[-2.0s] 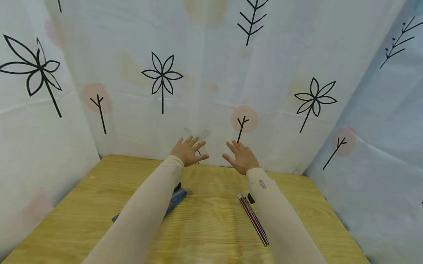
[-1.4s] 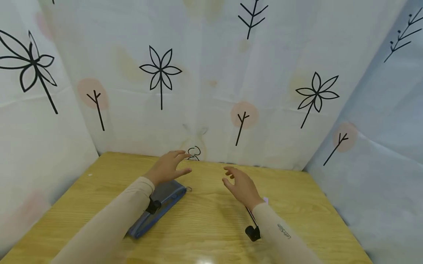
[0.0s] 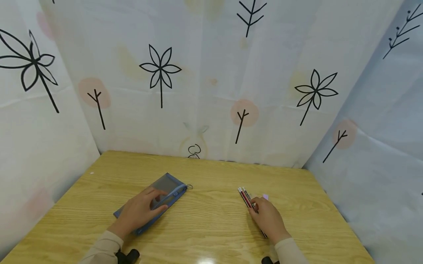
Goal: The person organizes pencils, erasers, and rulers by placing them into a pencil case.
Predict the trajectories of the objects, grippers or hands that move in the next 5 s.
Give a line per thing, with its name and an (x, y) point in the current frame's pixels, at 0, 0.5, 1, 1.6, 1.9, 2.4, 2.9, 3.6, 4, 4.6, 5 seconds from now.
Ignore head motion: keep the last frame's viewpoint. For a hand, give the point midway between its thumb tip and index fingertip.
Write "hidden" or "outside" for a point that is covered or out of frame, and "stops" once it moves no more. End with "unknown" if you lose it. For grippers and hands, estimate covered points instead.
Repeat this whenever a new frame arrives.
black striped pencil: (246, 202) (246, 202) (246, 202) (247, 211) (244, 212) (243, 212) (241, 213) (240, 213) (240, 216) (232, 215) (232, 215)
right hand: (249, 208) (248, 210) (248, 211) (247, 212) (246, 212) (247, 213) (247, 214) (246, 214) (243, 212) (235, 211) (232, 211)

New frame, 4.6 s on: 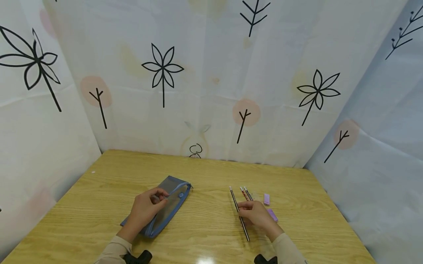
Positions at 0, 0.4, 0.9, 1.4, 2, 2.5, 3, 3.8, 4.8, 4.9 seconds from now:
blue mesh pencil case: (160, 206) (160, 207) (162, 207) (166, 209) (170, 210) (179, 210) (183, 210) (189, 210) (193, 211) (194, 211)
black striped pencil: (239, 213) (238, 213) (231, 213) (225, 213) (218, 213) (211, 211) (208, 211) (201, 212) (198, 214) (197, 214)
left hand: (165, 200) (166, 201) (167, 201) (169, 201) (175, 203) (183, 201) (187, 200) (194, 201) (200, 204) (200, 203)
right hand: (237, 211) (235, 211) (227, 209) (221, 209) (215, 208) (209, 207) (205, 208) (201, 205) (198, 204) (197, 204)

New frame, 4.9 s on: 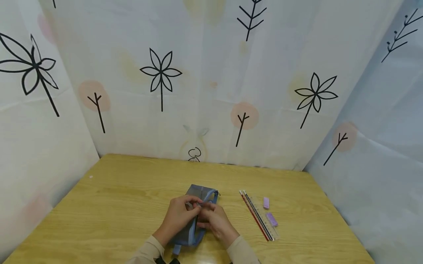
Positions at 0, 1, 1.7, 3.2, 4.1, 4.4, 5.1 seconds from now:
right hand: (196, 208) (194, 212) (196, 211) (248, 204) (249, 208) (249, 210) (248, 212)

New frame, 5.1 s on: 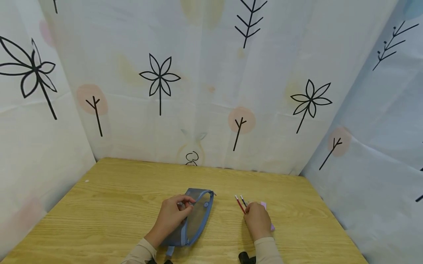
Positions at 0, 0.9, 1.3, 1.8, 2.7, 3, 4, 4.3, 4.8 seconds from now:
red striped pencil: (247, 214) (246, 215) (246, 216) (244, 216) (238, 218) (237, 217) (229, 216) (226, 216) (223, 217)
right hand: (245, 216) (246, 217) (245, 218) (243, 218) (236, 212) (235, 211) (227, 210) (224, 209) (220, 210)

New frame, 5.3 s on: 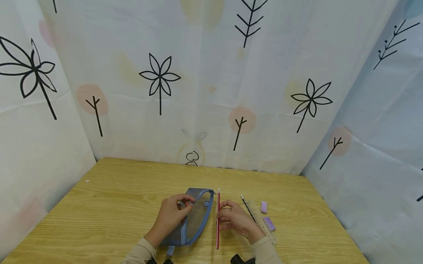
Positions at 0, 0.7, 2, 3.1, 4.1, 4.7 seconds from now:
red striped pencil: (218, 219) (213, 222) (204, 221) (199, 222) hidden hidden
left hand: (192, 207) (191, 207) (197, 212) (200, 213) stops
right hand: (216, 213) (211, 216) (204, 214) (198, 219) (197, 220) (207, 212)

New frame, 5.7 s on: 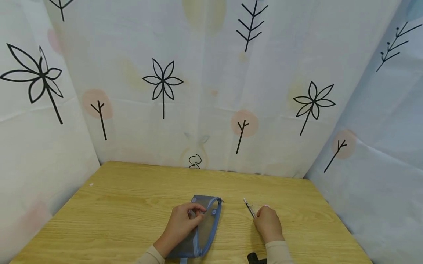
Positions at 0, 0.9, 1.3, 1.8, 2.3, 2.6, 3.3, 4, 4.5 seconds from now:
dark blue striped pencil: (256, 219) (252, 222) (251, 223) (248, 223) (243, 220) (240, 220) (236, 220) (229, 221) (226, 224)
right hand: (256, 222) (252, 221) (249, 219) (246, 218) (241, 215) (238, 214) (233, 213) (227, 213) (223, 217)

